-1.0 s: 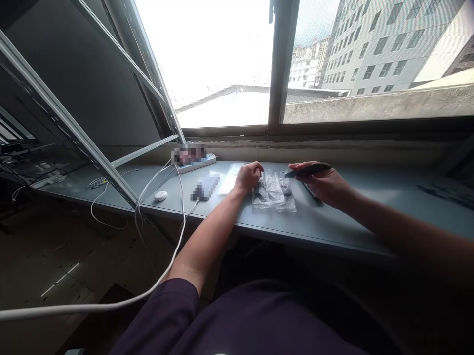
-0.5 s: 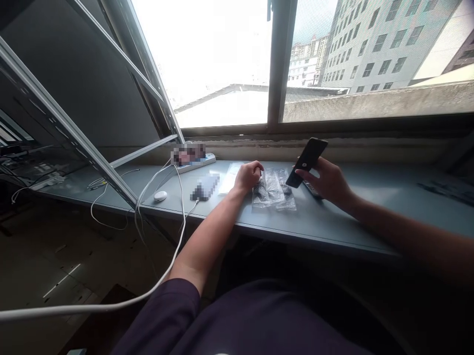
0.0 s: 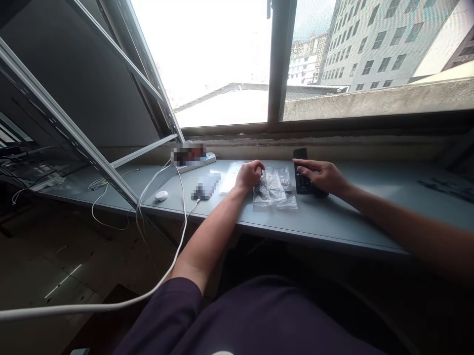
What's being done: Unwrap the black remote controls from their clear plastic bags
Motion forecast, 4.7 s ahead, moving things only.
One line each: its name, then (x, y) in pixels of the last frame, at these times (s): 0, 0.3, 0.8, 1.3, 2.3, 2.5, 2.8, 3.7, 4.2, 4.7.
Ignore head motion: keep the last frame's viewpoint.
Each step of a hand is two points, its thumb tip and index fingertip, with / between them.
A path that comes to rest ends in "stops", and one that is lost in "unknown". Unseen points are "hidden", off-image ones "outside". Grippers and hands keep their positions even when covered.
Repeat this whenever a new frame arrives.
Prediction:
black remote control: (301, 172) (298, 178) stops
left hand: (257, 169)/(264, 172) (256, 169)/(264, 172) (257, 169)/(264, 173) (257, 169)/(264, 173) (259, 170)/(263, 170) (260, 170)/(264, 171) (262, 171)/(265, 172) (264, 173)/(266, 171) (264, 172)/(266, 170) (275, 178)/(274, 173)
right hand: (297, 170)/(294, 159) (295, 174)/(289, 173) (294, 175)/(289, 176) (294, 176)/(290, 178) (293, 177)/(289, 176) (294, 177)/(290, 174) (295, 177)/(291, 178) (294, 178)/(291, 178) (286, 195)/(283, 188) (287, 199)/(283, 198)

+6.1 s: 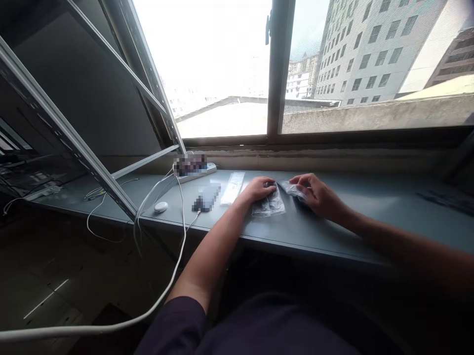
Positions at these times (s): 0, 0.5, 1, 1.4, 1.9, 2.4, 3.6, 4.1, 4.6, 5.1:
black remote control: (295, 192) (296, 190) (281, 187) (288, 191) (291, 195) (293, 197) stops
clear plastic bag: (295, 192) (294, 188) (283, 189) (292, 196) (295, 199) (296, 201) (289, 195) (286, 191) (282, 185) (279, 181)
left hand: (275, 188)/(277, 182) (271, 173)/(275, 175) (269, 166)/(268, 168) (275, 167)/(276, 169) (276, 166)/(278, 178) (281, 173)/(282, 180) (277, 169)/(272, 187) stops
right hand: (296, 186)/(299, 188) (301, 186)/(303, 188) (296, 195)/(294, 193) (291, 188)/(282, 187) (287, 197)/(286, 199) (284, 195)/(285, 202) stops

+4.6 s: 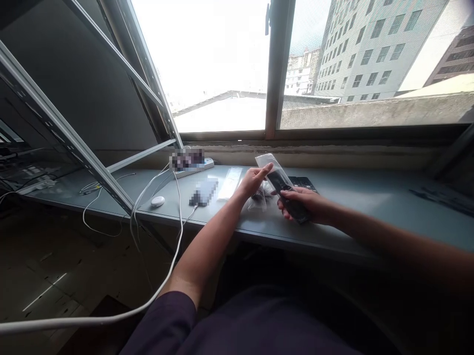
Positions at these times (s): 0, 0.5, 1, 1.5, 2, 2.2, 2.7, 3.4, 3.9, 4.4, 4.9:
black remote control: (288, 196) (287, 194) (286, 197) (288, 196) (296, 182) (292, 184) (296, 181) (300, 178) (299, 180) (295, 188) (293, 187)
clear plastic bag: (278, 180) (275, 177) (273, 176) (263, 170) (250, 163) (256, 163) (256, 162) (261, 163) (254, 167) (253, 174) (258, 171)
left hand: (273, 164)/(272, 181) (273, 164)/(270, 181) (276, 167)/(270, 183) (266, 161)/(266, 176) (244, 155)/(250, 158) (259, 157)/(265, 158) (258, 155)/(265, 161) (240, 157)/(241, 156) (249, 167)/(245, 155) (249, 162)/(248, 149) (242, 152)/(259, 154)
right hand: (279, 194)/(277, 196) (278, 193)/(277, 195) (277, 195)/(277, 199) (278, 197)/(279, 197) (284, 183)/(281, 175) (281, 186)/(278, 177) (285, 184)/(283, 175) (287, 181)/(286, 170) (286, 185)/(286, 178) (288, 187)/(277, 180) (291, 188)/(276, 187)

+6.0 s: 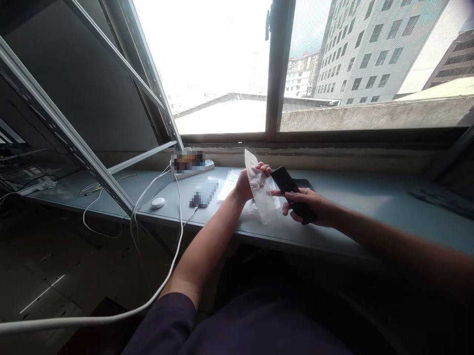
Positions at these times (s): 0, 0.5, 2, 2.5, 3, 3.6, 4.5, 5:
black remote control: (293, 194) (292, 196) (292, 194) (292, 195) (292, 191) (296, 185) (292, 188) (290, 187)
clear plastic bag: (261, 187) (262, 193) (229, 180) (230, 187) stops
left hand: (261, 168)/(255, 167) (271, 166)/(267, 171) (233, 171)/(233, 169) (233, 168)/(230, 162) (261, 168)/(266, 167) (260, 173)/(265, 173) stops
right hand: (283, 193)/(274, 197) (284, 198)/(273, 201) (281, 193)/(274, 190) (283, 195)/(272, 190) (292, 177)/(276, 185) (300, 174)/(290, 179) (291, 180)/(279, 183) (286, 185)/(284, 183)

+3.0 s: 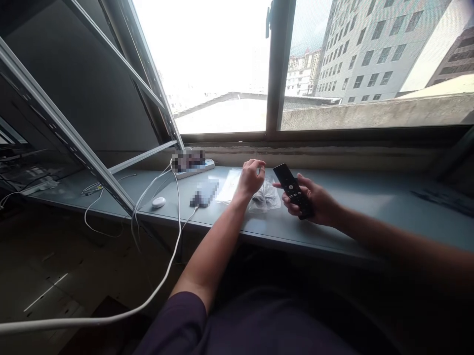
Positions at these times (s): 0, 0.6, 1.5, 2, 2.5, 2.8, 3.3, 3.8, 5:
black remote control: (293, 190) (297, 184) (293, 187) (291, 186) (292, 187) (290, 189) (292, 187) (292, 185) (299, 182)
right hand: (293, 176)/(276, 184) (301, 173)/(291, 178) (292, 179)/(280, 182) (287, 184)/(285, 182) (292, 179)/(279, 182) (287, 183)/(282, 181) (292, 179)/(280, 181) (293, 179)/(290, 180) (299, 176)/(287, 177)

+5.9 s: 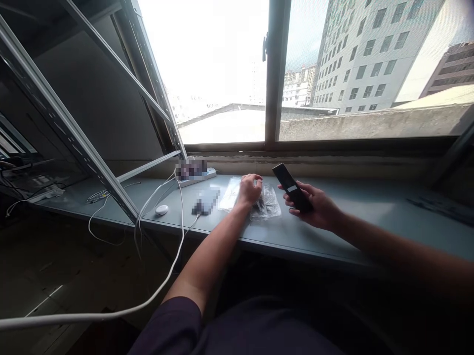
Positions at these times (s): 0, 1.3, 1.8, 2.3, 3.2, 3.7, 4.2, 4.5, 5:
black remote control: (293, 188) (291, 195) (298, 187) (292, 189) (291, 195) (288, 191) (285, 201) stops
right hand: (294, 183)/(284, 185) (293, 187)/(286, 191) (298, 186)/(286, 185) (291, 186)/(288, 188) (287, 196)/(286, 192) (286, 190)/(289, 169) (282, 195)/(277, 197) (279, 199)/(278, 197) (278, 202)/(277, 206)

